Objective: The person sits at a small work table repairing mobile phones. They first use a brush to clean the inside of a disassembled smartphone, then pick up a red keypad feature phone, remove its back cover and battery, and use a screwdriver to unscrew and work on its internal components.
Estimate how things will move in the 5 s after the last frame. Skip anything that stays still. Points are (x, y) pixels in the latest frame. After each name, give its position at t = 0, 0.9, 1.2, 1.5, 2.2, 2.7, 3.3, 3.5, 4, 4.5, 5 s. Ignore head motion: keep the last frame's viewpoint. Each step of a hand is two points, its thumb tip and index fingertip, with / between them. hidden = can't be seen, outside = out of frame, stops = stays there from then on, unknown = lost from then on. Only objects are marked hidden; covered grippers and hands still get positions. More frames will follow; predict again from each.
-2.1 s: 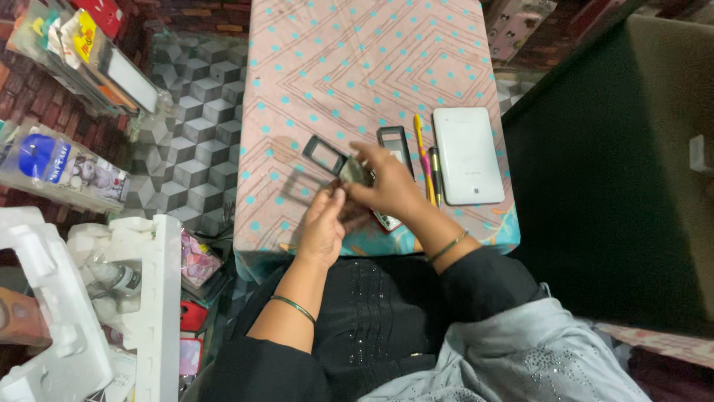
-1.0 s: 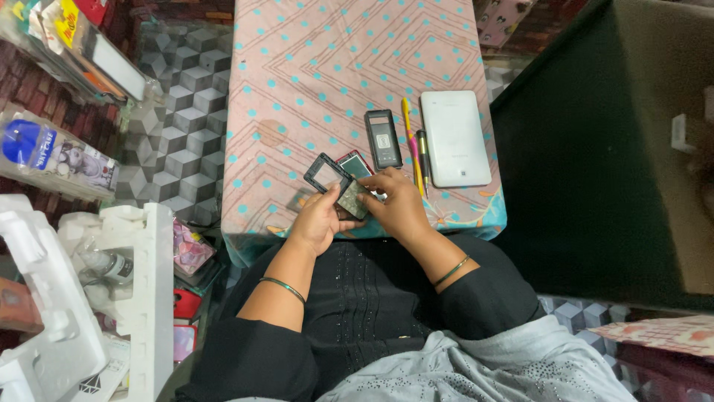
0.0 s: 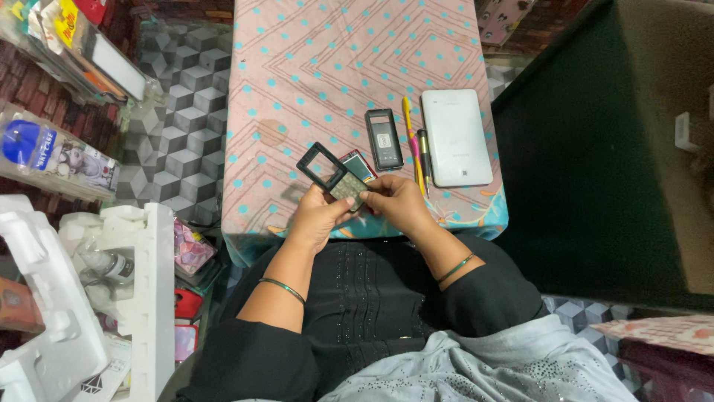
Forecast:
black phone front cover with keypad: (335, 179) (334, 168) (335, 178) (332, 184) (335, 184) (332, 186) (335, 176) (336, 176) (344, 146) (330, 117) (329, 119)
left hand: (353, 194)/(348, 177) (351, 196)/(351, 182) (341, 180)/(349, 180) (333, 177)/(345, 174) (341, 183)/(346, 176) (340, 182)/(346, 176) (340, 186)/(342, 185) (341, 186)/(342, 185) (334, 179)/(334, 176) (326, 175)/(329, 174) (327, 175)/(331, 172)
right hand: (359, 192)/(360, 186) (359, 187)/(359, 185) (365, 187)/(356, 183) (366, 185)/(363, 172) (366, 184)/(360, 174) (364, 184)/(360, 179) (367, 188)/(367, 177) (361, 189)/(364, 177) (366, 159)/(371, 140) (348, 122)/(354, 107) (354, 129)/(341, 117)

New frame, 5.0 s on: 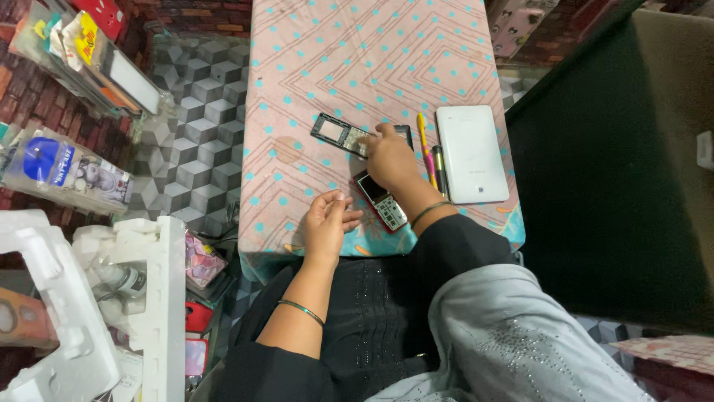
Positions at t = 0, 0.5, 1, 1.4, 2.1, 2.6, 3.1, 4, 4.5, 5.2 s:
red phone housing: (380, 201) (384, 205) (388, 224) (382, 207) (380, 216) (383, 218) (380, 214) (377, 212) stops
phone circuit board with screen: (380, 201) (384, 205) (390, 226) (388, 223) (384, 218) (387, 221) (385, 216) stops
green and black screwdriver: (441, 173) (441, 173) (441, 173) (441, 173) (438, 169) (435, 168) (446, 161) (417, 196) (426, 211) (419, 209)
left hand: (341, 189)/(344, 187) (341, 188)/(343, 186) (364, 227)/(350, 189) (348, 205)/(337, 178) (359, 222)/(345, 194) (363, 233)/(346, 208) (361, 228)/(344, 202) (360, 227)/(354, 197) (362, 221)/(353, 195) (362, 221)/(355, 194)
right hand: (368, 144)/(354, 132) (390, 228)/(396, 196) (404, 215)/(383, 190) (397, 200)/(395, 187) (437, 181)/(433, 168) (430, 185)/(432, 166) (443, 186)/(445, 167) (402, 204)/(407, 194) (405, 214)/(413, 207) (402, 211)/(407, 203)

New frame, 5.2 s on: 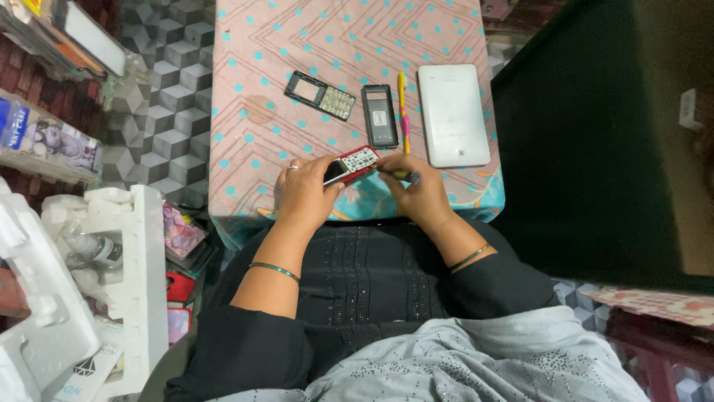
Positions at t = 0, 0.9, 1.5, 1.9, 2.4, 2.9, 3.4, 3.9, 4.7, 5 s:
red phone housing: (347, 168) (352, 175) (354, 182) stops
phone circuit board with screen: (347, 165) (351, 172) (353, 181) (354, 183) (355, 179) (353, 166) (296, 136) (310, 145) (358, 163) (356, 164)
green and black screwdriver: (397, 173) (412, 154) (418, 148) (419, 148) (413, 149) (415, 148) (404, 156) (407, 154) (410, 156) (412, 156)
left hand: (342, 188)/(335, 160) (342, 197)/(337, 165) (343, 200)/(336, 167) (343, 203)/(339, 171) (343, 199)/(338, 171) (345, 185)/(338, 151) (300, 137)/(319, 136) (295, 144)/(320, 154) (324, 162)/(331, 158) (339, 177)/(337, 159)
right hand: (382, 177)/(387, 169) (397, 153)/(404, 144) (406, 141)/(414, 135) (407, 140)/(411, 143) (398, 147)/(401, 144) (414, 138)/(407, 138) (389, 155)/(388, 152) (390, 153)/(386, 154) (386, 158)/(386, 148) (387, 162)/(387, 149)

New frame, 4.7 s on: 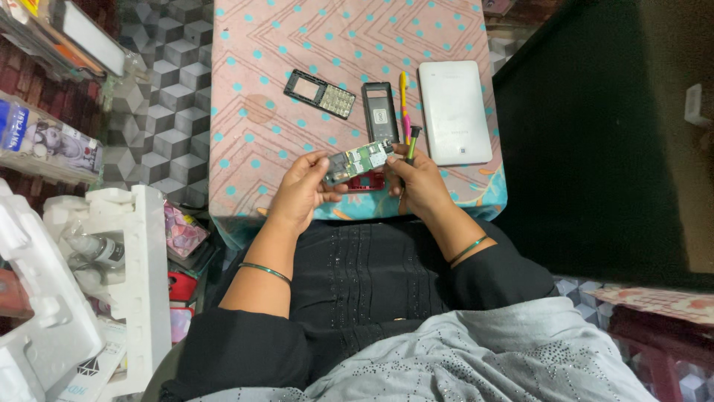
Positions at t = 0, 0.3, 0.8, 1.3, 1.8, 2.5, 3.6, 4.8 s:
phone circuit board with screen: (358, 162) (357, 163) (349, 172) stops
green and black screwdriver: (411, 154) (413, 154) (399, 160) (403, 157) (408, 151) (431, 143) (414, 145) (403, 149)
left hand: (325, 160)/(331, 156) (339, 176)/(337, 157) (332, 186)/(321, 165) (331, 194)/(317, 156) (337, 198)/(328, 166) (328, 195)/(327, 161) (340, 191)/(322, 155) unknown
right hand: (387, 156)/(386, 146) (388, 160)/(388, 147) (380, 173)/(385, 160) (392, 166)/(389, 157) (397, 154)/(393, 146) (429, 137)/(414, 137) (409, 143)/(397, 152) (395, 150)/(391, 145)

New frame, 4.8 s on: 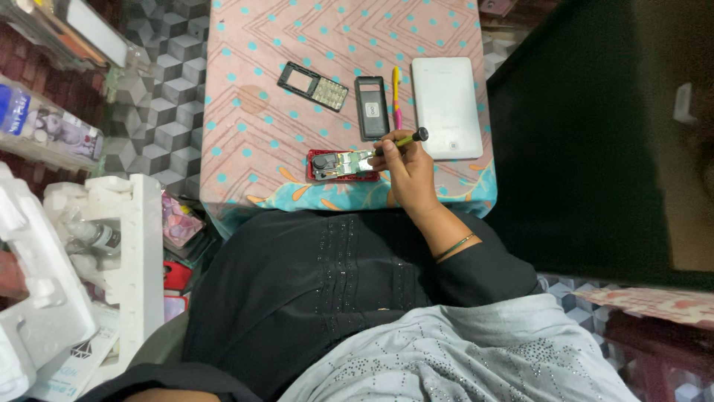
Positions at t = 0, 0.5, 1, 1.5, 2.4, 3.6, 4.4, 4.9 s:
green and black screwdriver: (396, 144) (392, 146) (391, 148) (399, 135) (383, 137) (388, 157) (382, 157) (379, 158)
right hand: (388, 144)/(385, 140) (383, 147)/(378, 145) (382, 148)/(378, 146) (386, 139)/(388, 124) (374, 151)/(411, 105) (362, 166)/(366, 157) (360, 168)/(363, 162) (357, 169)/(361, 162)

